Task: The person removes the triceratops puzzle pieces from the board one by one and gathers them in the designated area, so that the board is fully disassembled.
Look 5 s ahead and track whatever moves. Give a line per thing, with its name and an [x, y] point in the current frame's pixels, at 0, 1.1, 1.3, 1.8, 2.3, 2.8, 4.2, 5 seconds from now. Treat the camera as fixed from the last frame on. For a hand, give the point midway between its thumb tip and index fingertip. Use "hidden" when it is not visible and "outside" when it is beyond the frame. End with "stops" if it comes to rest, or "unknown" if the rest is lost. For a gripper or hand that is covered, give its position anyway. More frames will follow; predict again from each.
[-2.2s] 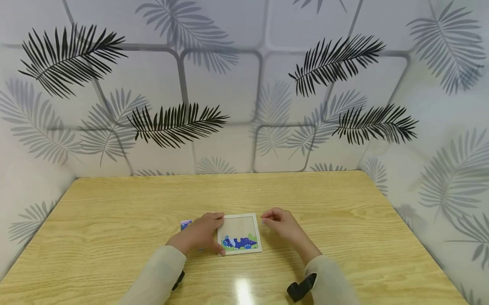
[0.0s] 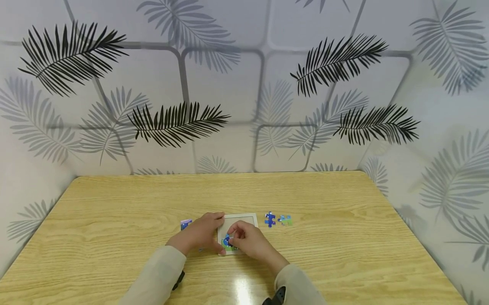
blue and green dinosaur head puzzle piece: [228, 242] [246, 231] [255, 232] [273, 233] [272, 236] [272, 237] hidden hidden
right hand: [232, 231] [251, 220] [259, 218] [274, 222] [275, 225] [274, 224] [245, 232] [244, 236]

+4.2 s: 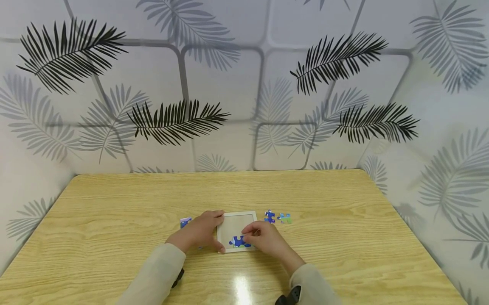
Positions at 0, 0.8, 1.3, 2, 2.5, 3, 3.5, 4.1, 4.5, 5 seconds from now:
dark blue dinosaur body puzzle piece: [238, 242] [238, 241] [238, 241] [238, 242] [239, 240] [261, 234] [282, 234] [288, 235] stops
right hand: [244, 230] [244, 234] [244, 234] [245, 231] [245, 228] [263, 222] [284, 221] [290, 223] [291, 222] [287, 220]

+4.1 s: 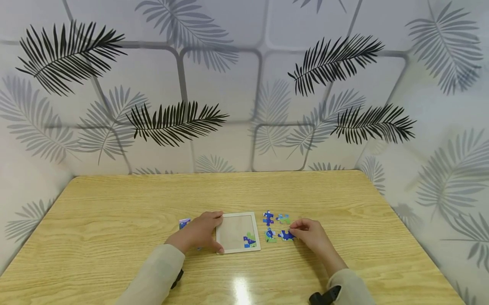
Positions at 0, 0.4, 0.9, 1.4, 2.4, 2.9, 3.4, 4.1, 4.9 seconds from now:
blue and green dinosaur tail puzzle piece: [249, 241] [249, 241] [249, 241] [249, 241] [249, 241] [249, 241] [249, 241] [250, 239] [270, 230]
right hand: [289, 223] [289, 223] [286, 221] [271, 223] [248, 230] [248, 231] [250, 229] [251, 226] [270, 217]

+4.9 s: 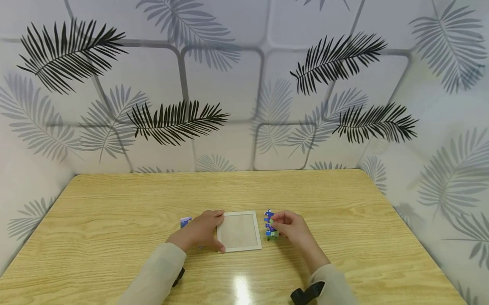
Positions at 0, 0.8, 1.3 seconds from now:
blue and green dinosaur tail puzzle piece: [271, 230] [300, 226] [301, 226]
right hand: [271, 216] [297, 213] [298, 213]

